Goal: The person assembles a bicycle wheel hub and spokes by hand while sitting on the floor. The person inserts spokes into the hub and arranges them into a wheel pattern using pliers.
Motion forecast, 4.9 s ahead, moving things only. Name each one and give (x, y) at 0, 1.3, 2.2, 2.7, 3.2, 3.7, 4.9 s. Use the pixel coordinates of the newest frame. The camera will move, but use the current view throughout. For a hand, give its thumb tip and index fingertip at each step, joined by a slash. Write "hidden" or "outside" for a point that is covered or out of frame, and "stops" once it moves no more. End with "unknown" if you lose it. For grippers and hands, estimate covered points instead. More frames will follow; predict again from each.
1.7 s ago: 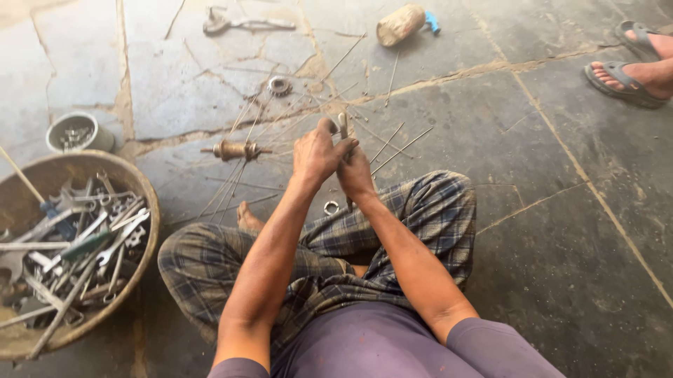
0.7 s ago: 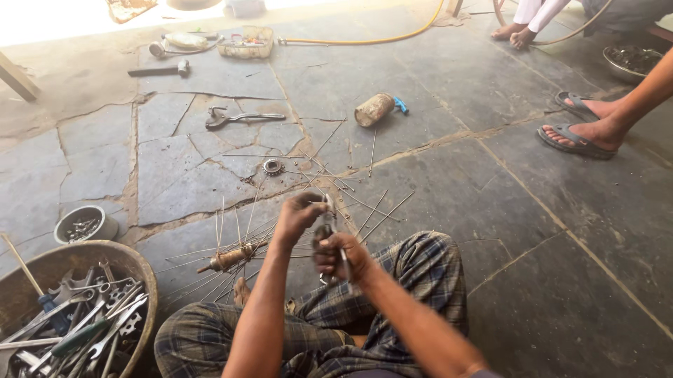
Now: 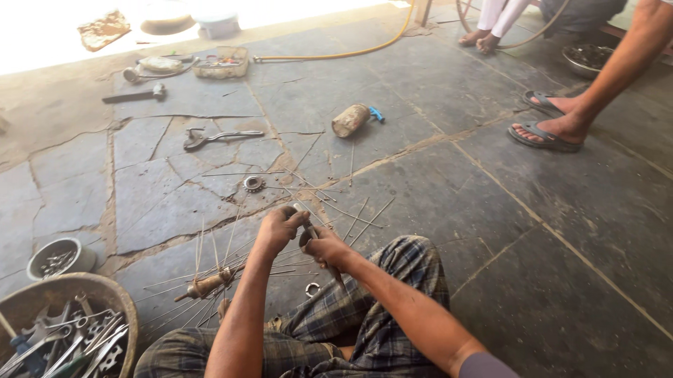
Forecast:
bicycle hub with spokes: (209, 285) (191, 296) (169, 241) (153, 194) (257, 242) (264, 247) (261, 257)
metal pliers: (316, 239) (333, 237) (338, 234) (333, 235) stops
left hand: (306, 212)/(299, 220) (253, 272)/(230, 254) (179, 204)/(172, 220) (137, 159)/(144, 187) (217, 228)/(237, 231) (238, 227)/(264, 230) (241, 243)/(254, 236)
right hand: (305, 247)/(305, 243) (333, 252)/(340, 243) (337, 246)/(344, 235) (334, 244)/(340, 235) (307, 292)/(303, 270) (313, 245)/(300, 241) (265, 295)/(267, 255)

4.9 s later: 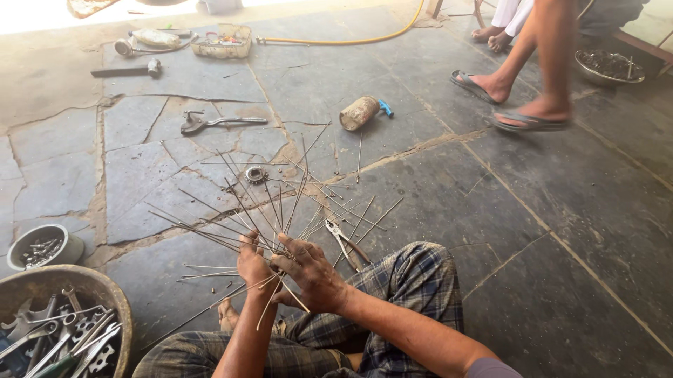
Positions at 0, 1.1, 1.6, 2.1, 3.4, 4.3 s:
bicycle hub with spokes: (272, 262) (290, 249) (279, 251) (272, 262) (294, 245) (252, 250)
left hand: (243, 240)/(255, 232) (278, 229)/(277, 229) (259, 230)/(259, 232) (242, 234)/(228, 238) (313, 260)/(288, 228) (226, 246)/(239, 234)
right hand: (272, 301)/(276, 258) (286, 265)/(301, 221) (293, 246)/(297, 238) (283, 269)/(288, 263) (326, 252)/(318, 249) (303, 272)/(311, 266)

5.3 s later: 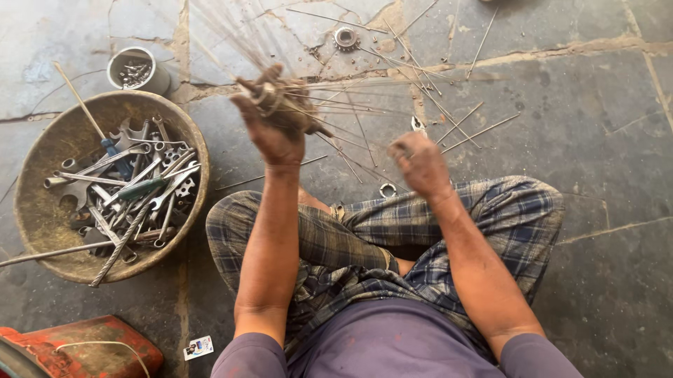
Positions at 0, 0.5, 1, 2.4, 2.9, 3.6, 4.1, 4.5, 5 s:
bicycle hub with spokes: (286, 108) (281, 109) (349, 129) (334, 102) (333, 104) (330, 100) (329, 101) (330, 110) (334, 118)
thin metal spoke: hidden hidden hidden hidden hidden (400, 95) (445, 78) hidden hidden
left hand: (232, 100)/(271, 73) (239, 103)/(269, 72) (355, 116)/(350, 95) (356, 99)/(343, 81) (364, 119)/(320, 58) (350, 106)/(332, 80) (339, 107)/(332, 84) (336, 103)/(333, 85) (342, 106)/(337, 91)
right hand: (388, 151)/(393, 146) (410, 149)/(404, 156) (373, 164)/(371, 156) outside (437, 93)/(435, 88) (421, 103)/(422, 99) (431, 100)/(429, 99) (427, 106)/(429, 100) (386, 137)/(387, 132)

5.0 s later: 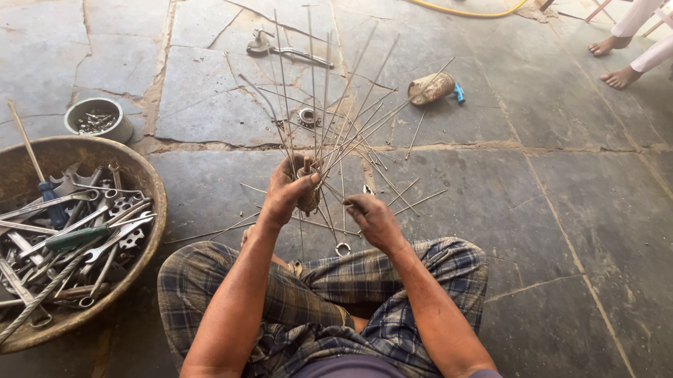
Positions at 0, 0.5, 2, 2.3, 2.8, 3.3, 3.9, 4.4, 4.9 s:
bicycle hub with spokes: (307, 187) (303, 190) (340, 187) (330, 182) (326, 188) (332, 197) stops
left hand: (316, 177)/(311, 165) (310, 171)/(310, 163) (352, 204)/(337, 159) (340, 200)/(324, 161) (333, 186)/(314, 154) (314, 172)/(323, 172) (315, 169)/(300, 146) (325, 177)/(324, 169) (283, 157)/(296, 151)
right hand: (347, 209)/(348, 205) (352, 217)/(351, 220) (537, 214)/(508, 191) (539, 216)/(509, 191) (546, 227)/(515, 197) (569, 221)/(537, 188) outside/(653, 175) outside outside/(660, 201)

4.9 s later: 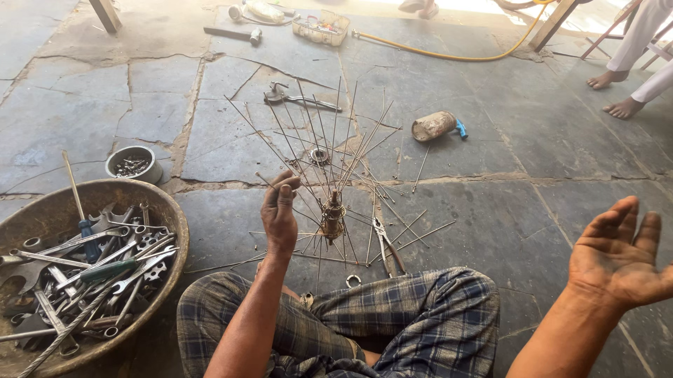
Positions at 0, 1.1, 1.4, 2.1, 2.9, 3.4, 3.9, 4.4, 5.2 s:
bicycle hub with spokes: (332, 218) (317, 196) (327, 213) (336, 216) (337, 211) (337, 228) (351, 228) (339, 209) (326, 236)
left hand: (284, 187)/(297, 181) (334, 211)/(315, 176) (322, 207)/(321, 186) (332, 219)/(320, 182) (353, 225)/(314, 184) (349, 237)/(338, 211) (350, 216)/(354, 208) (334, 193)/(336, 196) (326, 206)/(327, 200)
right hand: outside/(655, 215) (397, 221)/(387, 222) (390, 223)/(381, 224) (357, 225)/(357, 219) (474, 93)/(488, 83) (570, 24)/(540, 5) outside unknown

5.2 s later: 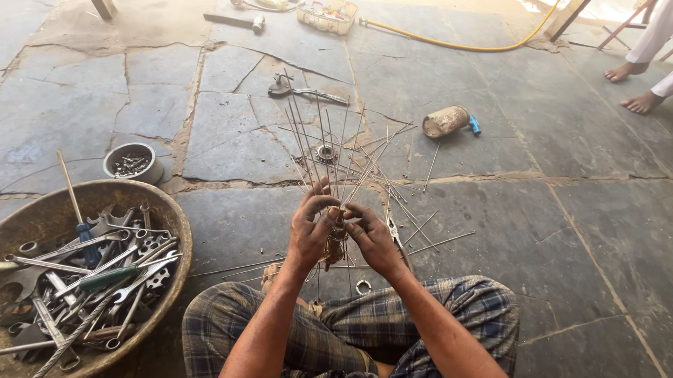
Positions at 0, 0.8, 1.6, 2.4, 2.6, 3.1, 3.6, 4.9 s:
bicycle hub with spokes: (334, 239) (355, 237) (350, 244) (331, 235) (329, 239) (337, 239) (330, 245) (328, 256)
thin metal spoke: (368, 173) (421, 193) hidden hidden hidden hidden hidden hidden
thin metal spoke: hidden hidden hidden hidden (366, 170) (391, 172) hidden hidden
left hand: (335, 210)/(336, 203) (362, 228)/(363, 209) (361, 224)/(362, 213) (296, 206)/(328, 176) (299, 207)/(328, 176) (316, 216)/(345, 185) (309, 215)/(343, 189) (313, 219)/(351, 213)
right hand: (347, 224)/(345, 210) (485, 152)/(477, 154) (424, 172)/(411, 174) (345, 221)/(344, 212) (332, 218)/(333, 209) (440, 127)/(431, 128) (491, 118)/(480, 122) (465, 123)/(464, 111)

